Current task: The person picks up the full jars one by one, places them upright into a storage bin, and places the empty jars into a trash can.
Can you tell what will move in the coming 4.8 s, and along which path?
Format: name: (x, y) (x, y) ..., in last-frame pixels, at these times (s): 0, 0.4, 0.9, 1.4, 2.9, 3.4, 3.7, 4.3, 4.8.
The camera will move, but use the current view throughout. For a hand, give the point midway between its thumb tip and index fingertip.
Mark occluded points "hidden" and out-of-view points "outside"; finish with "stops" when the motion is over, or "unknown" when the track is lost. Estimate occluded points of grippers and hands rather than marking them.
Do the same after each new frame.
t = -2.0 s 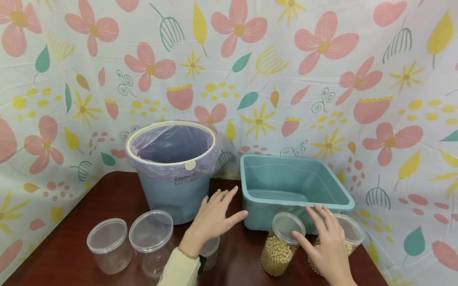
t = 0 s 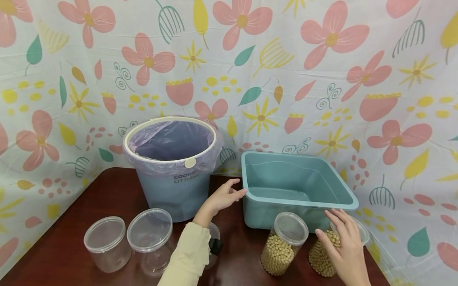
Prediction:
clear lidded jar of soybeans: (335, 247) (335, 247) (335, 247) (335, 247) (338, 246) (343, 247) (349, 243) (359, 232) (366, 214)
right hand: (328, 218) (329, 221) (331, 222) (336, 224) (353, 232) (360, 228) (370, 221) (388, 209) (397, 191)

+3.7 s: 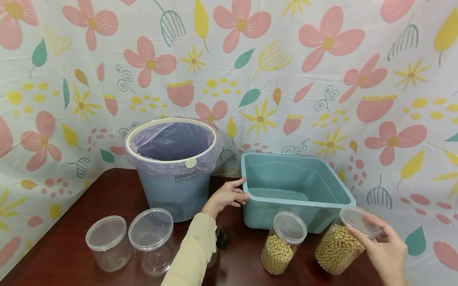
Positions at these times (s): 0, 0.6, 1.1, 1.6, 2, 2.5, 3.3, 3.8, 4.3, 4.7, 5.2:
clear lidded jar of soybeans: (346, 241) (356, 230) (362, 212) (359, 194) (351, 182) (344, 174) (321, 176) (316, 184) (312, 190) (309, 193) (308, 192)
right hand: (366, 220) (384, 207) (392, 190) (389, 170) (380, 160) (370, 153) (339, 159) (330, 172) (323, 184) (319, 190) (318, 188)

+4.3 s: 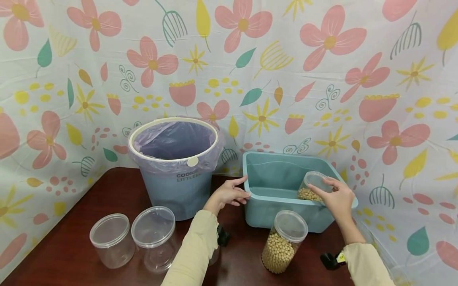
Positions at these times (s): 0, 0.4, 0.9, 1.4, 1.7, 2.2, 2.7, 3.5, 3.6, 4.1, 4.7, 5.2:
clear lidded jar of soybeans: (284, 241) (284, 241) (284, 241) (284, 241) (284, 241) (284, 241) (284, 241) (284, 241) (284, 241) (283, 241) (288, 237) (293, 228)
right hand: (324, 183) (320, 189) (319, 188) (321, 186) (321, 189) (318, 196) (310, 207) (295, 224) (294, 226) (294, 228) (298, 221) (306, 210)

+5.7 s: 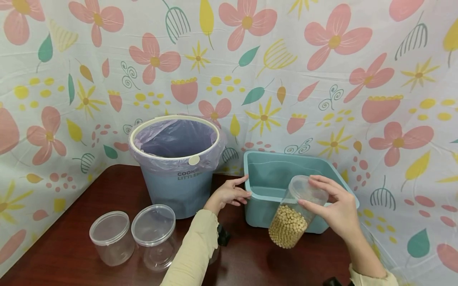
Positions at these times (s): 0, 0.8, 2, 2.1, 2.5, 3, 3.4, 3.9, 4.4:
clear lidded jar of soybeans: (297, 212) (304, 193) (303, 168) (301, 170) (295, 176) (288, 185) (285, 188) stops
right hand: (312, 193) (321, 165) (321, 145) (318, 147) (307, 159) (297, 174) (292, 182) (288, 184) (288, 184)

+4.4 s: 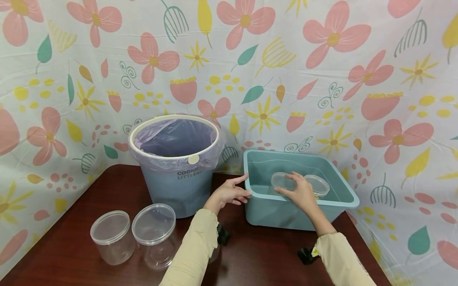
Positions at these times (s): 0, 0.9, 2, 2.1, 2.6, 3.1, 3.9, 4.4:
left hand: (258, 183) (260, 183) (258, 198) (258, 201) (254, 210) (248, 220) (235, 232) (230, 236)
right hand: (288, 183) (290, 181) (280, 173) (279, 171) (270, 158) (264, 143) (246, 132) (233, 134)

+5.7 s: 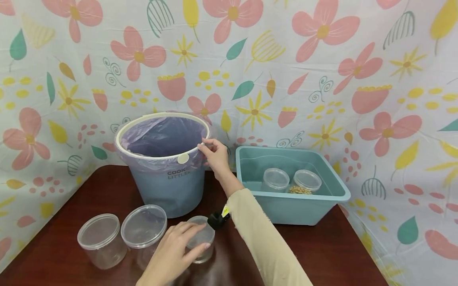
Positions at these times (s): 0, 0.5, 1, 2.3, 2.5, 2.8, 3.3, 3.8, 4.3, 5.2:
empty clear lidded jar: (102, 241) (102, 241) (102, 241) (102, 241) (102, 241) (102, 241) (102, 241) (106, 244) (107, 243) (102, 224)
left hand: (216, 235) (208, 233) (180, 220) (101, 211) (101, 211) (105, 213) (106, 213) (114, 221) (119, 227) (113, 209)

